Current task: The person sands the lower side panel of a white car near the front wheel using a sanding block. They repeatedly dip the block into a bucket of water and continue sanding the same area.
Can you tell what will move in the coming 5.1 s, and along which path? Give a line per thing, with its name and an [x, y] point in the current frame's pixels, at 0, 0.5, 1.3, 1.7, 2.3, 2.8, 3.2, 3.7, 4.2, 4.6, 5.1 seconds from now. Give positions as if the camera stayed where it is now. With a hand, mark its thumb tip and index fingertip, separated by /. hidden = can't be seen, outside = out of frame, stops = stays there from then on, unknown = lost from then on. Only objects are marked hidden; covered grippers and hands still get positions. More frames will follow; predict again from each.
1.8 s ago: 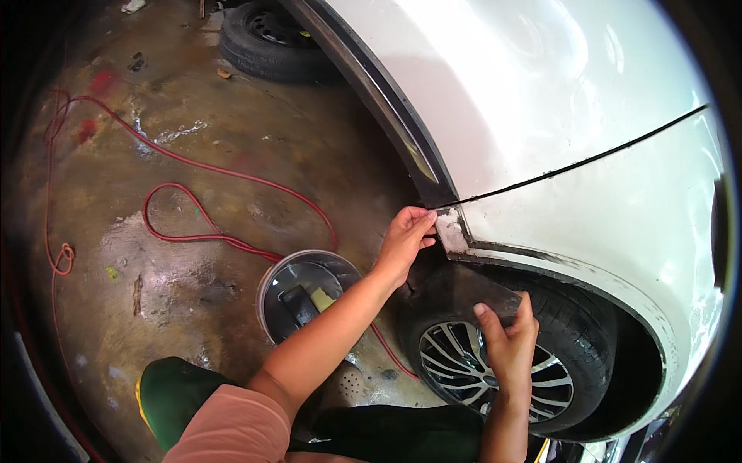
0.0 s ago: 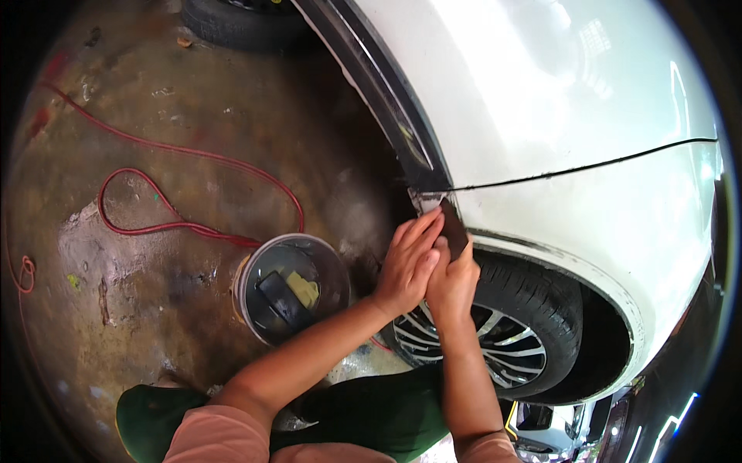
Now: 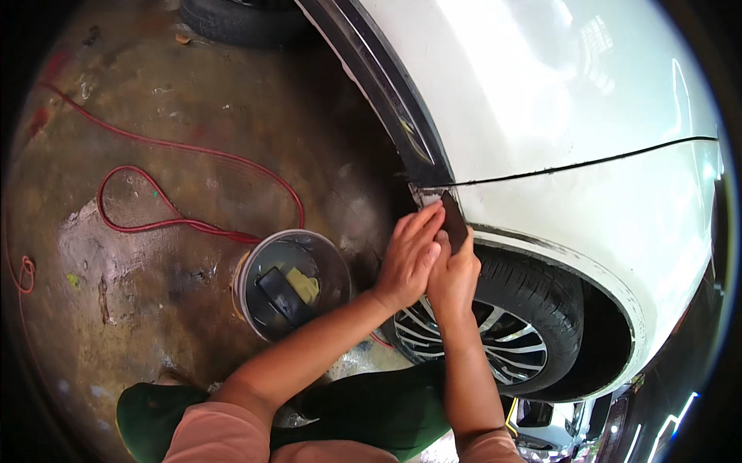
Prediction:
dark flat rectangular scraper blade: [449, 233] [438, 227] [427, 230] [434, 237] [424, 243] [444, 240] [440, 235] [442, 236] [433, 232] [427, 236] [424, 236]
left hand: [429, 247]/[435, 216] [424, 242]/[434, 212] [415, 240]/[427, 215] [418, 233]/[424, 214] [418, 205]/[422, 209] [426, 223]/[444, 201] [424, 227]/[442, 201] [425, 228]/[443, 204] [417, 225]/[434, 203] [413, 224]/[430, 205] [410, 218]/[430, 204]
right hand: [436, 236]/[442, 226] [434, 232]/[441, 224] [425, 233]/[434, 223] [429, 239]/[441, 224] [437, 242]/[436, 231] [447, 230]/[454, 215] [441, 227]/[448, 214] [441, 230]/[448, 219] [434, 228]/[442, 217] [427, 230]/[436, 218] [421, 231]/[433, 218]

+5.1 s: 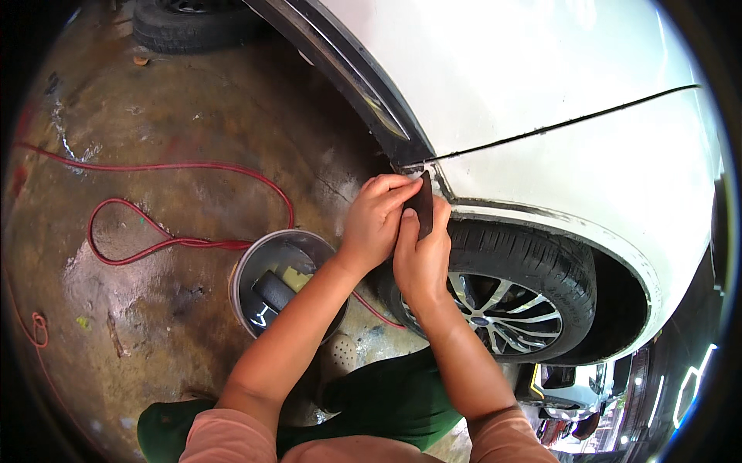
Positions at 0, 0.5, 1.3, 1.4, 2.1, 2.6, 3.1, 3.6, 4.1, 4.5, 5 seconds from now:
dark flat rectangular scraper blade: [416, 215] [407, 219] [403, 215] [405, 211] [401, 208] [395, 211] [396, 207] stops
right hand: [412, 210]/[424, 195] [409, 212]/[419, 203] [406, 211]/[415, 200] [408, 208]/[416, 197] [404, 203]/[416, 195] [401, 204]/[412, 194] [401, 201]/[410, 194] [401, 203]/[413, 196] [398, 200]/[410, 192] [399, 202]/[411, 193] [405, 201]/[414, 194]

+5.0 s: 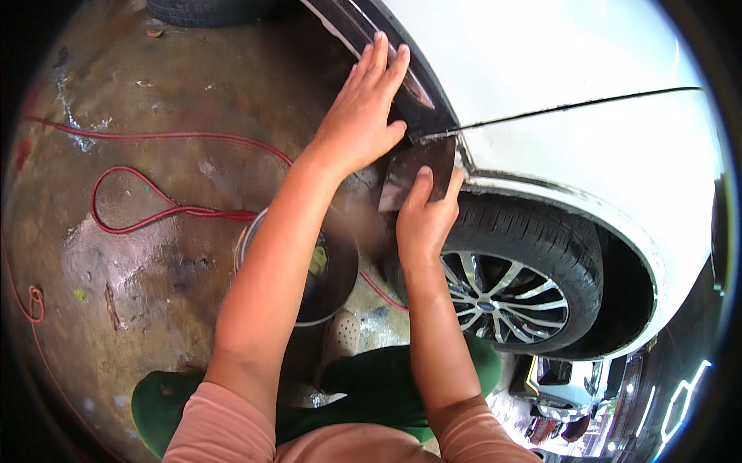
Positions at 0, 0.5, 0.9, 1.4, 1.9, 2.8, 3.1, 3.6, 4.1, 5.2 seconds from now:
dark flat rectangular scraper blade: [419, 177] [416, 175] [410, 184] [410, 184] [410, 180] [422, 264] [402, 283] [402, 285] [400, 284] [415, 302]
right hand: [423, 173]/[432, 168] [420, 170]/[430, 164] [417, 174]/[428, 167] [420, 174]/[429, 169] [421, 169]/[433, 163] [417, 267]/[416, 249] [400, 282]/[395, 262] [401, 288]/[396, 268] [405, 286]/[390, 266] [402, 297]/[398, 270]

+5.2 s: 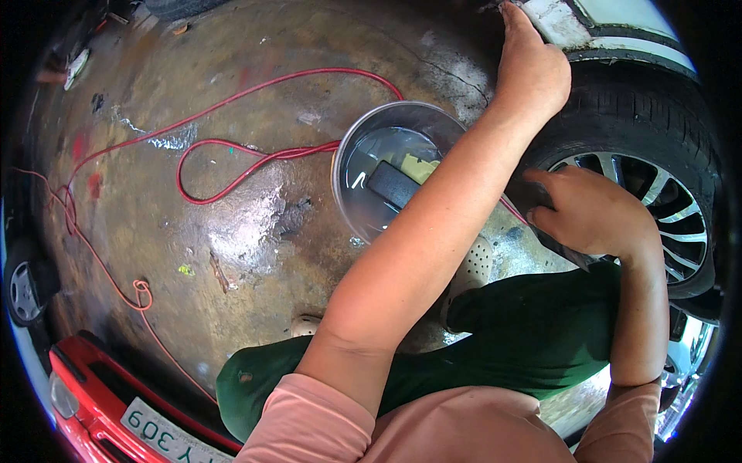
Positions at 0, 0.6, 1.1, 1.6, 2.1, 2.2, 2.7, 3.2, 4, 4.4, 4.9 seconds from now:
dark flat rectangular scraper blade: [554, 220] [558, 218] [559, 222] [595, 151] [587, 151] [598, 129] [616, 42] outside outside outside outside
left hand: [541, 42]/[504, 2] [559, 35]/outside [561, 47]/outside [494, 10]/outside [523, 14]/[506, 2] [538, 18]/[532, 16] outside/[550, 5] [452, 40]/[434, 41] [460, 99]/[460, 98] stops
right hand: [539, 213]/[530, 177] [546, 216]/[539, 192] [544, 208]/[533, 182] [589, 142]/[586, 130] [586, 144]/[589, 136] [595, 123]/[598, 116] [644, 29]/[618, 17] unknown

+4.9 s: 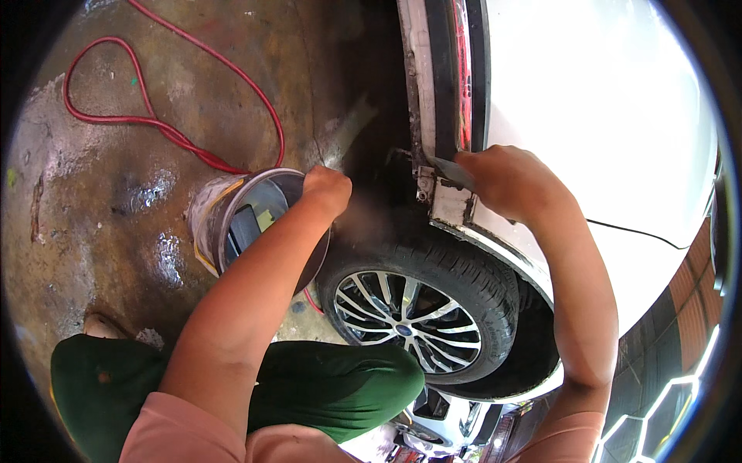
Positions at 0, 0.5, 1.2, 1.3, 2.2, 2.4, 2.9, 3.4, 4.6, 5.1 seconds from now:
dark flat rectangular scraper blade: [470, 185] [462, 182] [473, 186] [463, 181] [461, 241] [436, 239] [429, 244] [436, 224] [419, 218] [415, 218]
left hand: [335, 196]/[333, 194] [337, 205]/[331, 194] [337, 200]/[332, 192] [338, 201]/[331, 192] [412, 182]/[411, 201] [424, 202]/[422, 212] [425, 209]/[424, 206] [432, 195]/[429, 207] [428, 186]/[425, 200] [428, 187]/[422, 202]
right hand: [485, 176]/[471, 169] [482, 177]/[469, 171] [479, 171]/[463, 164] [477, 170]/[460, 163] [461, 244]/[467, 234] [440, 244]/[440, 237] [445, 237]/[446, 224] [449, 226]/[452, 224] [437, 212]/[440, 211] [429, 213]/[433, 211]

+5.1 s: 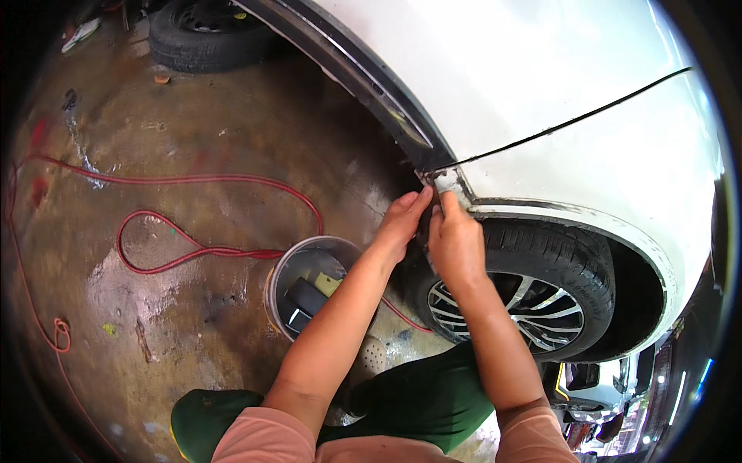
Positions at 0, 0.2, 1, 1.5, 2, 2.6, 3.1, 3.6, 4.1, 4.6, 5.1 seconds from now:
dark flat rectangular scraper blade: [432, 222] [445, 218] [443, 219] [450, 218] [455, 220] [444, 217] [447, 217] [448, 270] [453, 292] [451, 297] [416, 342]
left hand: [431, 186]/[438, 201] [438, 188]/[446, 200] [435, 189]/[444, 200] [443, 188]/[450, 202] [449, 183]/[457, 195] [441, 183]/[446, 191] [438, 183]/[440, 193] [424, 190]/[414, 185] [440, 207]/[448, 168] [369, 230]/[358, 230] [305, 284]/[300, 291]
right hand: [438, 212]/[442, 207] [449, 209]/[454, 204] [447, 213]/[449, 204] [454, 211]/[457, 200] [462, 210]/[467, 204] [452, 205]/[457, 200] [451, 202]/[457, 196] [444, 260]/[446, 243] [450, 291]/[451, 281] [454, 297]/[451, 284] [433, 359]/[419, 348]

